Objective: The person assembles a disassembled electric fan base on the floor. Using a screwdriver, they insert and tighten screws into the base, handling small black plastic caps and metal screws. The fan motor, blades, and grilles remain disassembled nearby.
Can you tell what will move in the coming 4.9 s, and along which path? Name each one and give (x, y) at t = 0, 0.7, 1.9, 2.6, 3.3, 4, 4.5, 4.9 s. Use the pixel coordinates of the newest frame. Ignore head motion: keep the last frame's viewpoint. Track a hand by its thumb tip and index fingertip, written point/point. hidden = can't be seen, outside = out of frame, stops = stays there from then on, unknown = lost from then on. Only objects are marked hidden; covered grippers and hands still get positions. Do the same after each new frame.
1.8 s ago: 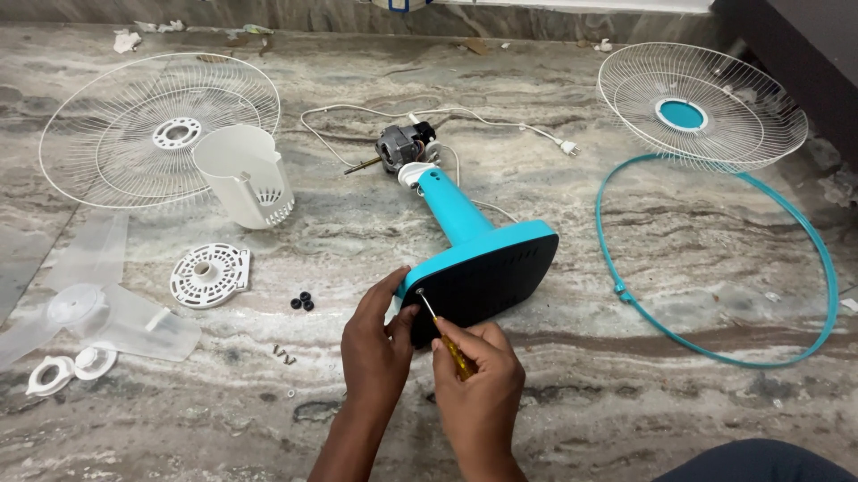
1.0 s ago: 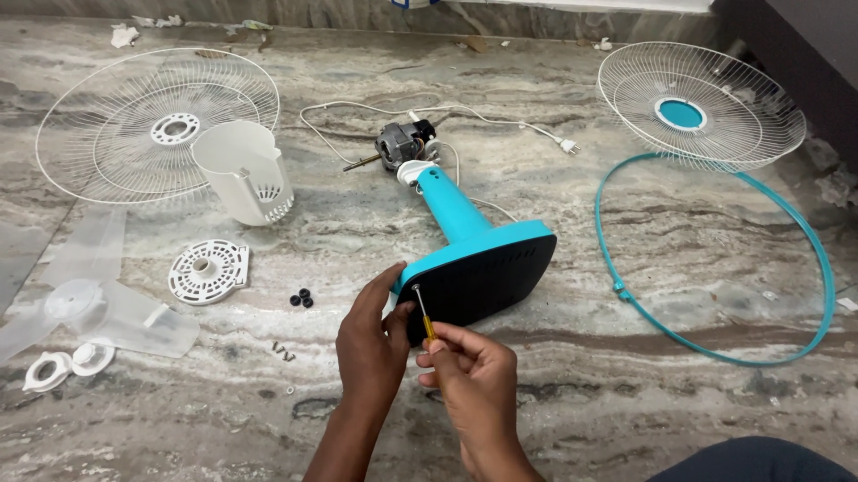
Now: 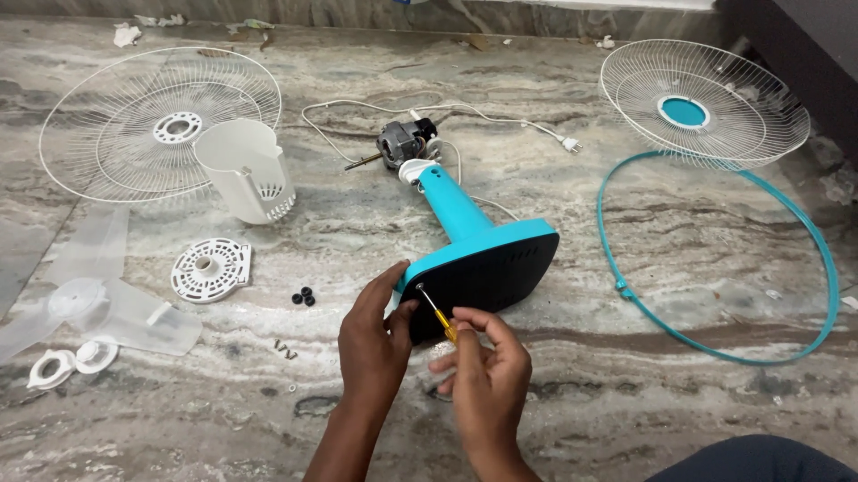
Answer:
yellow-handled screwdriver: (446, 325) (457, 331) (483, 304) (447, 302) (441, 295) (444, 296) stops
right hand: (461, 324)/(455, 311) (444, 329)/(457, 315) (474, 316)/(460, 308) (420, 296)/(428, 292) stops

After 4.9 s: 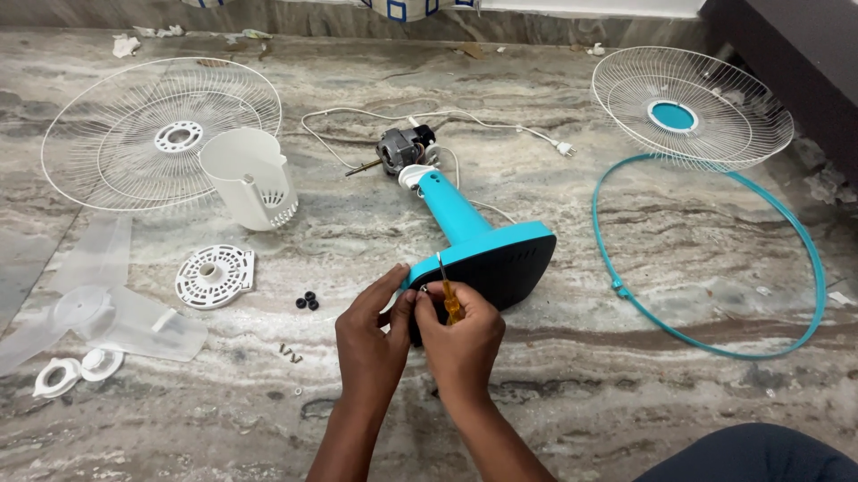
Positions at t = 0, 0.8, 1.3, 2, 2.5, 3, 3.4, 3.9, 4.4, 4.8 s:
yellow-handled screwdriver: (449, 295) (448, 297) (449, 297) (453, 301) (461, 309) (442, 360) (429, 359) (402, 367) (397, 369) (390, 372)
small metal screw: (424, 288) (424, 289) (424, 289) (426, 291) (426, 304) (412, 355) hidden hidden hidden hidden
left hand: (410, 293)/(407, 267) (412, 292)/(408, 267) (411, 293)/(408, 267) (412, 293)/(408, 267) (396, 298)/(395, 288) (402, 351)/(406, 348) (323, 357)/(320, 359) (297, 340)/(289, 333) (304, 335)/(305, 332) (299, 302)/(306, 300)
right hand: (422, 293)/(430, 288) (423, 291)/(429, 290) (423, 291)/(432, 286) (425, 295)/(435, 287) (426, 310)/(436, 302) (408, 367)/(421, 342) (406, 371)/(410, 359) (384, 384)/(388, 376) (379, 386)/(383, 377) (374, 388)/(376, 382)

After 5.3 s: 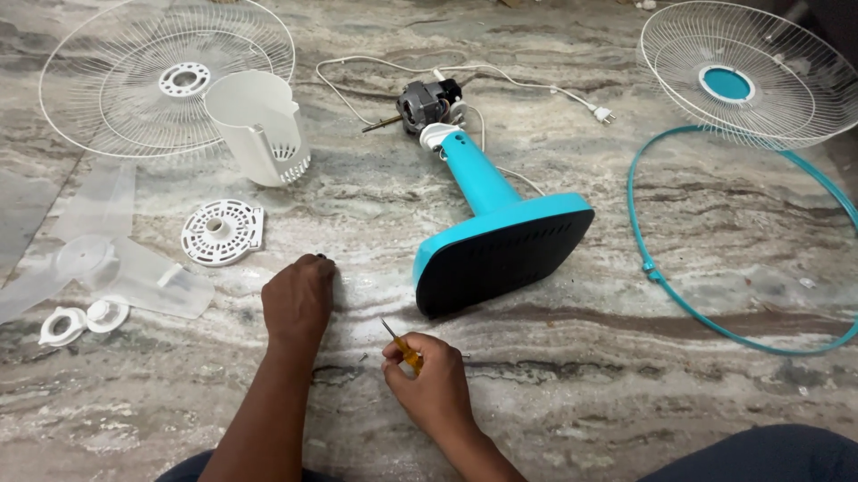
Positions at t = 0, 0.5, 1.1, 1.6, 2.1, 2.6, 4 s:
yellow-handled screwdriver: (405, 348) (432, 345) (495, 354) (476, 367) (490, 356) (490, 347) (496, 323)
small metal screw: hidden hidden (457, 376) (463, 370) (468, 365) (472, 366) (458, 336)
small black plastic cap: (340, 265) (360, 260) (457, 390) hidden hidden hidden (456, 337)
left hand: (324, 271)/(329, 276) (358, 262)/(352, 259) (444, 379)/(444, 369) (438, 391)/(437, 386) (433, 392)/(428, 379) (450, 382)/(447, 375) (458, 349)/(454, 335)
right hand: (386, 363)/(388, 358) (402, 349)/(405, 343) (459, 386)/(461, 370) (466, 393)/(473, 381) (479, 379)/(485, 367) (469, 374)/(481, 363) (464, 346)/(461, 340)

